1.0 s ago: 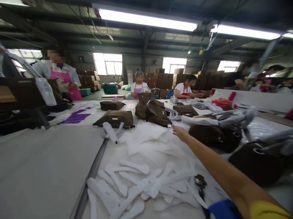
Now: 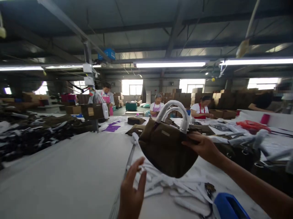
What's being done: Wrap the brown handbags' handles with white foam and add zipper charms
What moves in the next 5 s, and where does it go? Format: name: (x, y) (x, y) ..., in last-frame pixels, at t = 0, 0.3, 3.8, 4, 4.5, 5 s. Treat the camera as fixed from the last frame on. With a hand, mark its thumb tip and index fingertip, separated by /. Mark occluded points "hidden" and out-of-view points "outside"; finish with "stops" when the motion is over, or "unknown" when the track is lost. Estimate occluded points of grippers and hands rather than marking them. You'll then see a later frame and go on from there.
brown handbag with white-wrapped handles: (168, 148) outside outside outside outside outside
left hand: (147, 175)/(145, 161) outside/(142, 209) unknown
right hand: (182, 142)/(183, 140) outside unknown

